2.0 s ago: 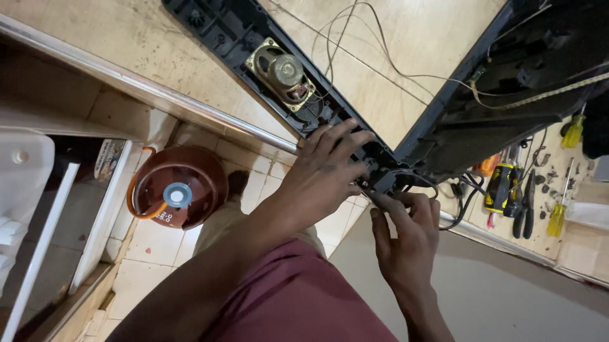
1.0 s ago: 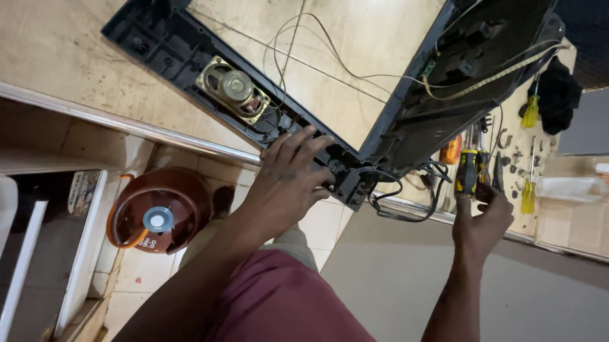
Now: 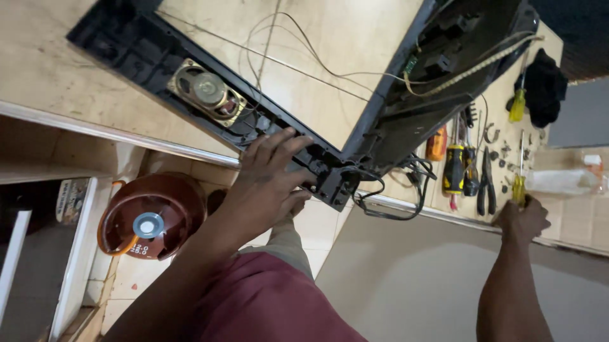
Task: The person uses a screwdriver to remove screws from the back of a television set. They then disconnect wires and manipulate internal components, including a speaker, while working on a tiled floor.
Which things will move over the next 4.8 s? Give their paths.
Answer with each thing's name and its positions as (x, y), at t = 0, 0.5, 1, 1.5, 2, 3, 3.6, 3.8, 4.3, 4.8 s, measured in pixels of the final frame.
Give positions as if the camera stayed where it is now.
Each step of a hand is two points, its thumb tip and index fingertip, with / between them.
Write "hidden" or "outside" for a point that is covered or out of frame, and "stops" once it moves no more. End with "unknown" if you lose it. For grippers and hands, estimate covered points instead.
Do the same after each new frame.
yellow-handled screwdriver: (520, 179) (599, 182) (566, 186) (506, 194) (362, 214) (343, 215) (338, 224) (341, 221) (343, 220) (365, 206)
right hand: (513, 206)/(524, 198) (594, 214)/(601, 208) unknown

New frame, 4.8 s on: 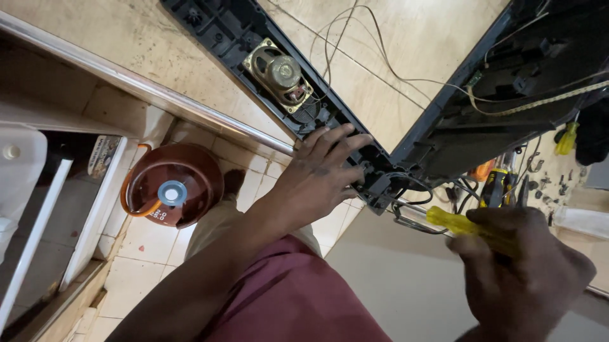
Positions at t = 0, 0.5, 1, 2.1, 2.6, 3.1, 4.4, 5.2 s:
yellow-handled screwdriver: (457, 224) (445, 230) (438, 225) (449, 229) (454, 223) (446, 240) (451, 230) (453, 240)
right hand: (466, 225)/(483, 217) (462, 261)/(461, 233) (463, 241)/(456, 224) (456, 227)/(487, 224) (460, 222)/(478, 207) (430, 240)/(470, 229) (439, 226)/(468, 216) (433, 235)/(485, 219)

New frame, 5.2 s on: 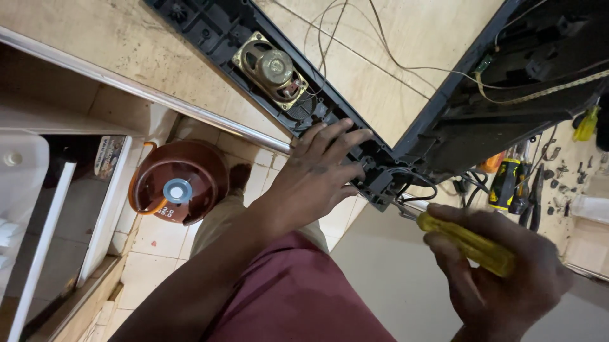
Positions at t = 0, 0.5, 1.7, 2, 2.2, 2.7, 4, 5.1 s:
yellow-handled screwdriver: (451, 237) (451, 228) (441, 240) (451, 229) (454, 226) (489, 257) (466, 237) (464, 233)
left hand: (358, 192)/(352, 179) (358, 192)/(355, 178) (357, 190)/(354, 176) (359, 190)/(352, 178) (359, 190)/(354, 177) (356, 190)/(358, 167) (368, 194)/(386, 168) (367, 193)/(387, 167)
right hand: (430, 231)/(485, 215) (448, 253)/(446, 223) (425, 259)/(434, 212) (437, 225)/(485, 218) (434, 218)/(491, 214) (505, 266)/(489, 243) (464, 239)/(513, 241) (460, 232)/(495, 225)

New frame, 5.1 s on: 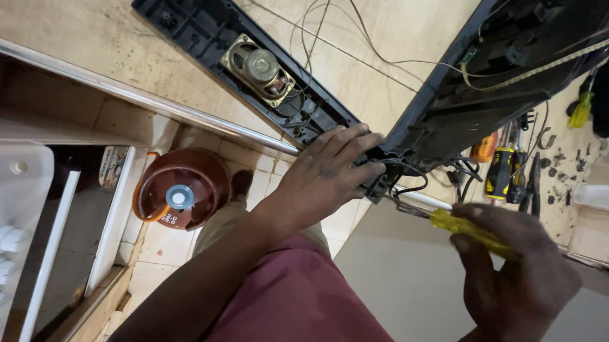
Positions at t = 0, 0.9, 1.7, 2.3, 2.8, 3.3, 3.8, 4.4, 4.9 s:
yellow-handled screwdriver: (455, 226) (445, 230) (443, 242) (433, 239) (445, 224) (434, 240) (444, 237) stops
left hand: (362, 192)/(379, 165) (405, 218)/(419, 209) (344, 194)/(356, 161) stops
right hand: (452, 226)/(484, 217) (467, 261)/(475, 240) (465, 284)/(443, 255) (432, 260)/(445, 261) (463, 244)/(479, 227) (448, 271)/(448, 254) (437, 267)/(481, 223) (437, 235)/(481, 237) (433, 247)/(471, 230)

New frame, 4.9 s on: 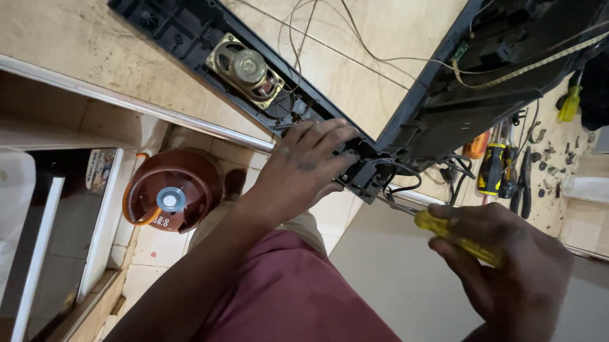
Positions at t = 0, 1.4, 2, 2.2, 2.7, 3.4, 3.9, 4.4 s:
yellow-handled screwdriver: (442, 230) (445, 232) (434, 224) (433, 225) (434, 227) (437, 230) (429, 235) (432, 235)
left hand: (340, 186)/(350, 156) (339, 185)/(349, 155) (344, 190)/(339, 172) (345, 183)/(347, 162) (340, 182)/(337, 173) (343, 191)/(344, 169) stops
right hand: (429, 241)/(467, 223) (433, 231)/(479, 235) (448, 250)/(458, 225) (443, 256)/(451, 236) (442, 254)/(450, 236) (451, 251)/(466, 237) (441, 262)/(448, 242) (447, 265)/(435, 236)

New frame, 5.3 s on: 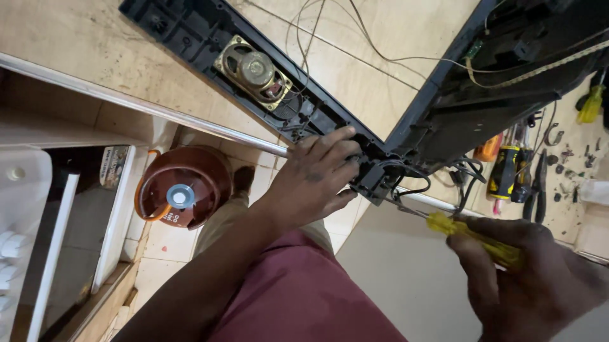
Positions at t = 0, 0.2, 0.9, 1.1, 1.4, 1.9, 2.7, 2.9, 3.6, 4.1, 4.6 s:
yellow-handled screwdriver: (455, 230) (439, 242) (438, 236) (454, 227) (446, 235) (446, 230) (458, 229) (460, 233) (449, 235) (460, 223) (445, 236)
right hand: (454, 229)/(485, 228) (438, 265)/(455, 244) (444, 259)/(454, 245) (446, 229)/(495, 233) (473, 268)/(464, 255) (462, 256)/(474, 235) (466, 246)/(496, 242) (461, 262)/(496, 254) (469, 260)/(476, 242) (469, 240)/(501, 225) (456, 265)/(460, 238)

